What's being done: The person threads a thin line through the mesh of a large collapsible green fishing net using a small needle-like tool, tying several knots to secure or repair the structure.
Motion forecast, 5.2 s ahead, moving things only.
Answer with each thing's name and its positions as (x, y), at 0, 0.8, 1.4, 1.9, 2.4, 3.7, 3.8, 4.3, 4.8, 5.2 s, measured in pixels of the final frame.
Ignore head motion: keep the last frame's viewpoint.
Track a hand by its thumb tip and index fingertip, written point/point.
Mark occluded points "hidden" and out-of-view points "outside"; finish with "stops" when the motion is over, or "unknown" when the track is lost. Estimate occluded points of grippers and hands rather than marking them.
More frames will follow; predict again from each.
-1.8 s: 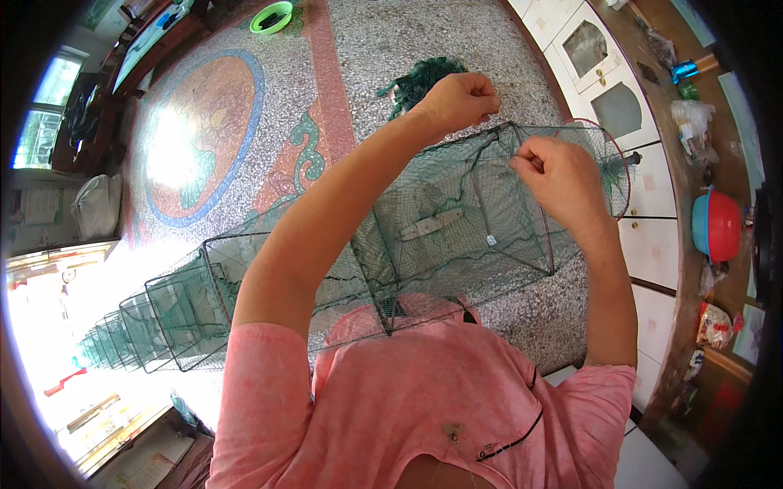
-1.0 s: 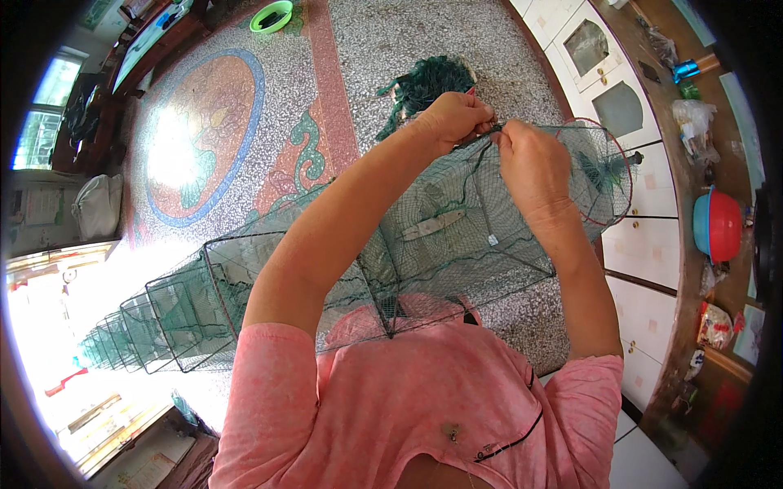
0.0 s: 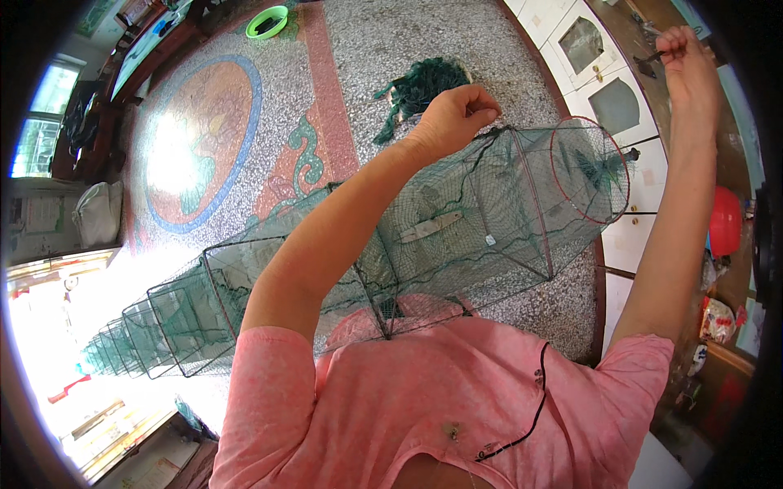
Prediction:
long collapsible green fishing net: (384, 259) (280, 283) (276, 283) (377, 257) (386, 251) (334, 263) (317, 267) (292, 276) (309, 286) (347, 276)
thin dark netting needle with line: (661, 53) (651, 92) (574, 119) (553, 130) (543, 140) hidden hidden (599, 78) (575, 147) (535, 206)
left hand: (494, 116)/(495, 113) (503, 119)/(504, 119) (498, 112)/(499, 113) (486, 112)/(488, 115) (483, 111)/(488, 116) (486, 116)/(491, 109) (500, 117)/(509, 108) (517, 127)/(517, 128) (498, 171)/(491, 170) (501, 197)/(491, 174)
right hand: (679, 27)/(675, 33) (657, 56)/(643, 48) (569, 111)/(567, 109) (554, 134)/(552, 127) (549, 145)/(549, 139) (390, 50)/(396, 53) outside/(417, 2) (604, 17)/(593, 18) (562, 120)/(554, 123) (548, 209)/(541, 202)

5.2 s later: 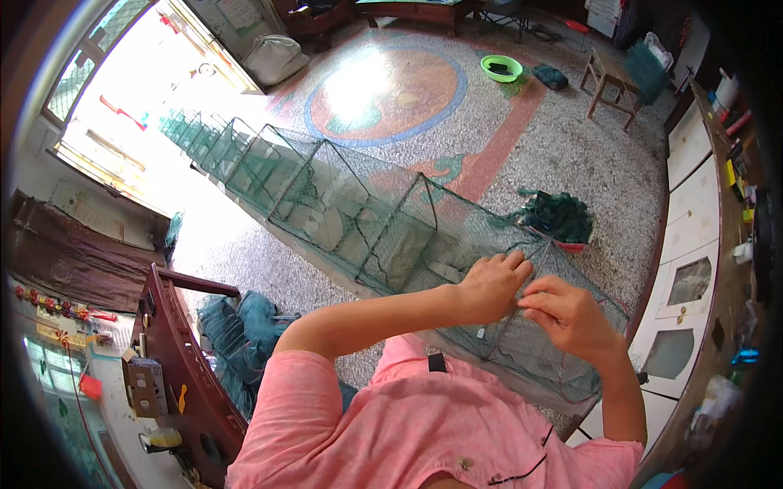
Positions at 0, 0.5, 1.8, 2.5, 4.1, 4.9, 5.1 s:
long collapsible green fishing net: (379, 238) (394, 236) (429, 251) stops
thin dark netting needle with line: (524, 306) hidden (556, 237) (538, 224) (561, 248) (574, 200) (577, 183)
left hand: (515, 299)/(522, 276) (533, 253)/(540, 249) (536, 274)/(545, 262) (532, 272)/(537, 230) (536, 270)/(534, 243) (537, 269)/(527, 236) (534, 270)/(532, 230)
right hand: (531, 317)/(530, 307) (513, 315)/(517, 310) (559, 240)/(559, 237) (514, 217)/(515, 211) (566, 250)/(567, 248) (522, 183)/(527, 183) (574, 147)/(574, 155)

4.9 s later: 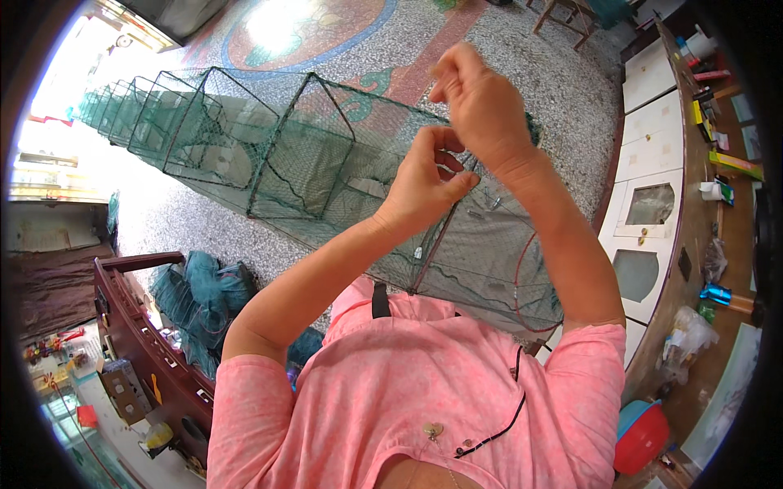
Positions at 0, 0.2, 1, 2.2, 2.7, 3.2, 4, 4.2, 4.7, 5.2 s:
thin dark netting needle with line: (517, 86) (520, 60) (600, 221) (469, 158) hidden hidden (499, 177) (494, 174) (525, 177) (576, 185)
left hand: (475, 179)/(459, 139) (471, 179)/(464, 130) (466, 181)/(489, 162) (467, 184)/(449, 162) (469, 187)/(448, 149) (474, 187)/(495, 156) (467, 199)/(457, 167) (467, 196)/(452, 169) (470, 194)/(448, 165) (467, 193)/(455, 149)
right hand: (444, 71)/(452, 72) (512, 14)/(513, 25) (597, 193)/(597, 202) (466, 153)/(472, 152) outside unknown

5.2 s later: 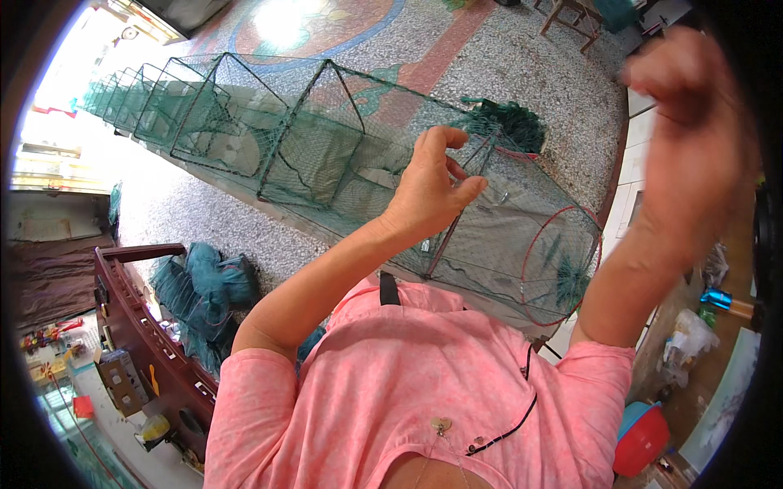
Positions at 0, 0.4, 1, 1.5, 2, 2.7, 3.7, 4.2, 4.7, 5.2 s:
thin dark netting needle with line: (588, 167) (651, 175) (510, 176) (466, 161) hidden hidden (458, 167) (499, 148) (606, 104) (527, 169)
left hand: (478, 181)/(467, 139) (477, 185)/(488, 158) (474, 198)/(464, 168) (469, 197)/(452, 170) (474, 197)/(455, 158) (474, 194)/(486, 172) (464, 203)/(449, 177) (467, 202)/(449, 172) (473, 202)/(470, 160) (448, 208)/(455, 200)
right hand: (696, 44)/(659, 43) (681, 104)/(656, 99) (521, 177)/(524, 174) (465, 161)/(475, 154) (468, 57)/(468, 59) (619, 101)/(623, 87) (463, 173)/(471, 169) (424, 90)/(438, 91) (622, 63)/(603, 48) (532, 173)/(531, 165)

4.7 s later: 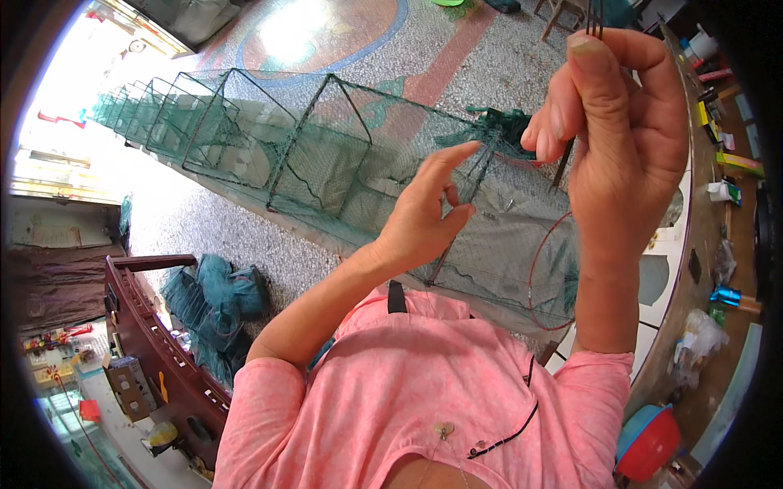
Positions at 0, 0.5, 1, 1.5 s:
thin dark netting needle with line: (580, 98) (523, 172) (497, 195) (467, 184)
left hand: (474, 208)/(469, 166) (450, 213)/(456, 205) (462, 226)/(453, 189) (475, 225)/(461, 194)
right hand: (591, 56)/(574, 44) (528, 176)/(527, 168) (505, 199)/(505, 191) (464, 184)/(470, 180)

